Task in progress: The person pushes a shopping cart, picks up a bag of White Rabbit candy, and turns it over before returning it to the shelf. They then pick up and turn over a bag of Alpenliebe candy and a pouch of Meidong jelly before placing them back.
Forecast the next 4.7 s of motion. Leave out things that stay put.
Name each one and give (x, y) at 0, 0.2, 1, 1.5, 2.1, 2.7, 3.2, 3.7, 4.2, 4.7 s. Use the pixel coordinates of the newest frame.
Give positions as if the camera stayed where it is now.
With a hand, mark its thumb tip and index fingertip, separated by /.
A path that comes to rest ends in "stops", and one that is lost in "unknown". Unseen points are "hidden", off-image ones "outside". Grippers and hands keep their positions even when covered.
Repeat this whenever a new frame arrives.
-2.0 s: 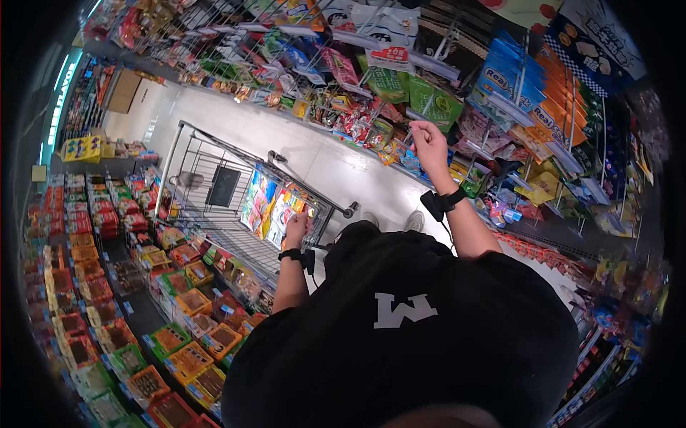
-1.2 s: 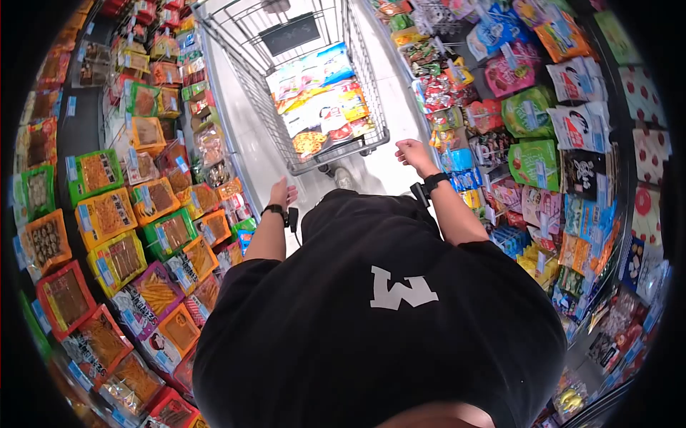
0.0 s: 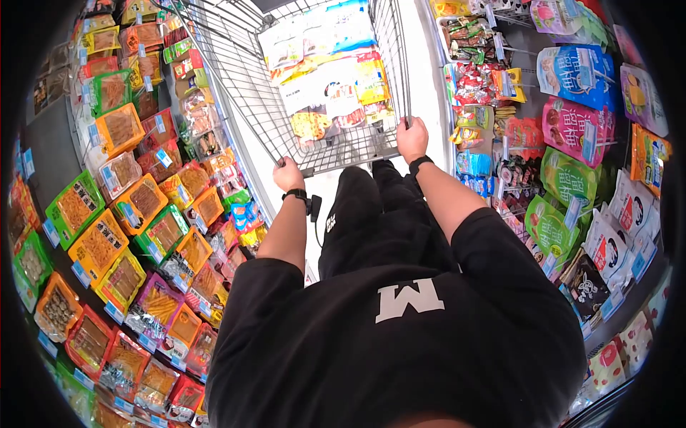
metal shopping cart: (319, 66) (318, 49) (302, 4) outside outside outside stops
White Rabbit candy bag: (343, 100) (343, 100) (343, 100) (343, 100) (343, 100) (343, 100) (349, 45) (342, 32) (347, 18) (377, 20)
left hand: (286, 156)/(289, 159) (286, 141)/(291, 145) (281, 101)/(283, 102) (291, 93)/(292, 94) (295, 90)/(296, 90) (322, 42)/(309, 36) (341, 44)/(336, 51) (334, 32)/(333, 28) (330, 16)/(331, 14) (354, 24)/(351, 23)
right hand: (403, 119)/(406, 125) (405, 100)/(407, 105) (404, 52)/(406, 56) (415, 43)/(419, 47) (420, 48)/(423, 53) (372, 11)/(370, 3) (355, 44)/(362, 44) (350, 22)/(353, 21) (360, 4)/(358, 5) (399, 17)/(394, 17)

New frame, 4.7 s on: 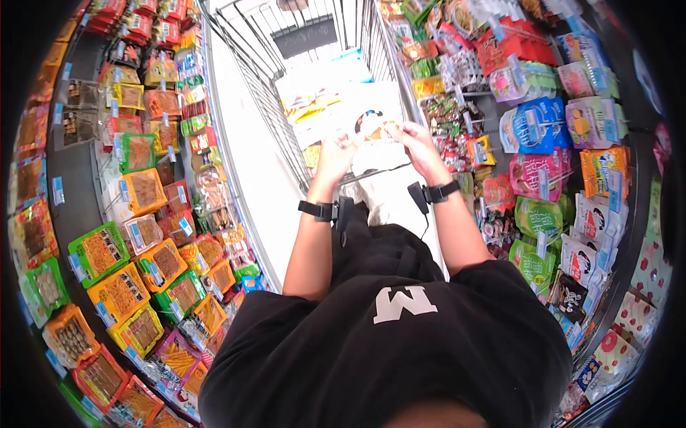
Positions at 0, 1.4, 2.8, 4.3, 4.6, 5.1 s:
White Rabbit candy bag: (374, 126) (570, 232) (586, 209) (597, 261) (598, 275) (585, 291)
left hand: (362, 138)/(358, 135) (554, 247)/(560, 219) (558, 236)/(580, 206) (590, 272)/(593, 249) (586, 287)/(595, 261) (568, 296)/(579, 282)
right hand: (391, 131)/(387, 129) (573, 253)/(566, 254) (560, 252)/(575, 234) (592, 286)/(591, 272) (591, 297)/(591, 284) (582, 312)/(584, 300)

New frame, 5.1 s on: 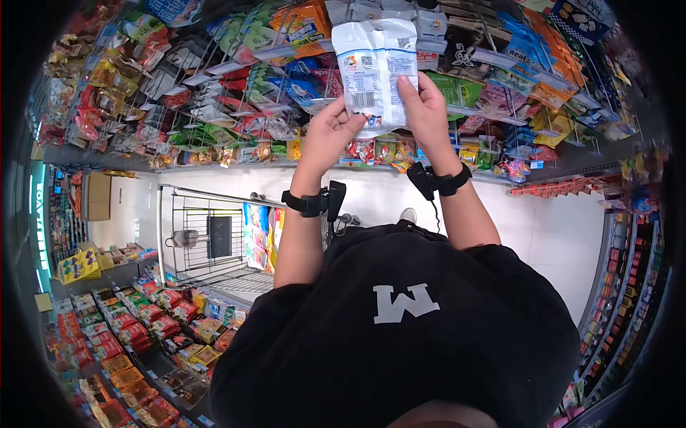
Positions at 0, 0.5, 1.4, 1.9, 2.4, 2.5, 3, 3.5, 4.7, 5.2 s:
White Rabbit candy bag: (376, 77) (411, 77) (398, 78) (394, 92) (372, 84) (368, 80) (356, 63) (353, 54) (358, 37) (360, 39)
left hand: (365, 117)/(362, 93) (395, 111)/(399, 96) (371, 82)/(379, 77) (379, 111)/(377, 93) (349, 65)/(345, 59) (352, 57)/(348, 51) (339, 53)/(337, 43) (343, 36)/(342, 35) (344, 19)/(344, 20) (351, 39)/(339, 30)
right hand: (402, 79)/(393, 75) (451, 81)/(432, 76) (423, 84)/(409, 78) (392, 90)/(405, 86) (386, 71)/(381, 71) (381, 64)/(375, 66) (366, 51)/(365, 46) (360, 35)/(360, 37) (364, 21)/(368, 22) (372, 41)/(378, 41)

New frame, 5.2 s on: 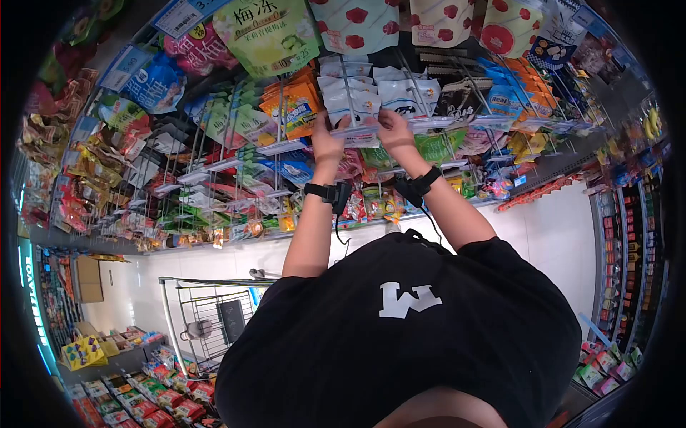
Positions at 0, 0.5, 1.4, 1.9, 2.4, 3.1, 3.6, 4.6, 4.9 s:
metal shopping cart: (217, 319) (217, 319) (217, 319) (217, 319) (217, 319) (237, 347) (229, 337) (224, 333) (224, 333)
left hand: (349, 118)/(333, 108) (334, 167)/(312, 160) (361, 365)/(364, 364) (357, 385)/(358, 383) (333, 378)/(336, 377) (333, 358)/(339, 358) (315, 361)/(322, 361) (272, 322)/(274, 320) (280, 306)/(282, 306)
right hand: (369, 117)/(372, 114) (393, 162)/(390, 161) (393, 238)/(391, 237) (371, 287)/(373, 285) (346, 296)/(345, 292) (318, 290)/(321, 283) (303, 292)/(305, 288) (265, 305)/(268, 303) (270, 303)/(267, 293)

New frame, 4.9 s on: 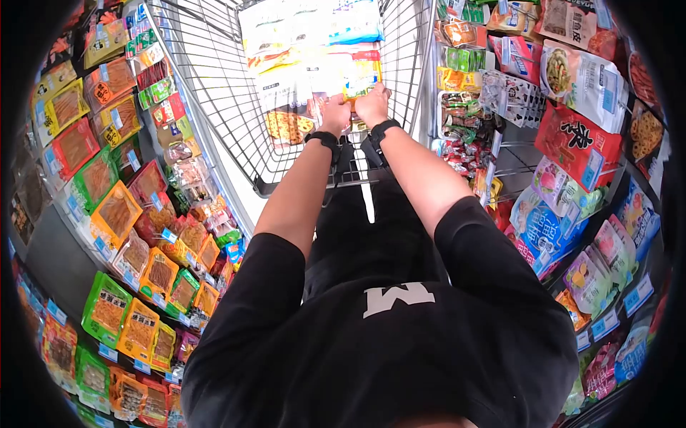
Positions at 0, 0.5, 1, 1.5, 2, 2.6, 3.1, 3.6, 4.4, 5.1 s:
orange Alpenliebe candy bag: (362, 79) (351, 101) (340, 90) (340, 82) (401, 74) (504, 150) (566, 186) (562, 186) (545, 193) (542, 184)
left hand: (349, 101)/(344, 98) (333, 93)/(335, 97) (322, 96)/(328, 97) (314, 107)/(318, 100) (401, 141)/(407, 120) (535, 305)/(527, 298) (543, 368)/(548, 346) (538, 370)/(539, 355) (526, 379)/(545, 363) (521, 379)/(541, 366)
right hand: (362, 97)/(378, 86) (364, 97)/(373, 93) (355, 89)/(354, 92) (361, 104)/(357, 96) (470, 174)/(471, 138) (544, 305)/(574, 263) (562, 358)/(591, 328) (546, 361)/(569, 344) (528, 369)/(550, 349) (526, 360)/(556, 333)

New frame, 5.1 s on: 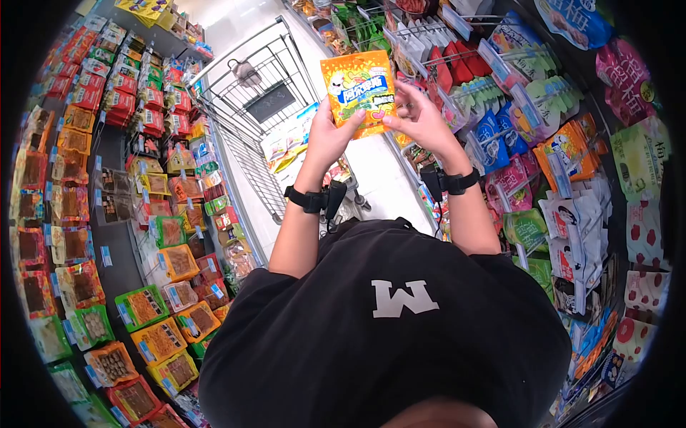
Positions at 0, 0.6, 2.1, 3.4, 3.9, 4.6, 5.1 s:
orange Alpenliebe candy bag: (360, 93) (396, 93) (487, 282) (465, 363) (424, 368) (419, 347) (410, 335)
left hand: (365, 112)/(355, 93) (367, 102)/(359, 85) (488, 260)/(475, 266) (474, 354)/(471, 353) (418, 360)/(426, 360) (414, 339)/(421, 340) (403, 326)/(413, 329)
right hand: (386, 119)/(388, 94) (414, 97)/(402, 87) (494, 309)/(492, 289) (448, 381)/(459, 368) (405, 384)/(417, 373) (401, 365)/(412, 355) (392, 350)/(404, 342)

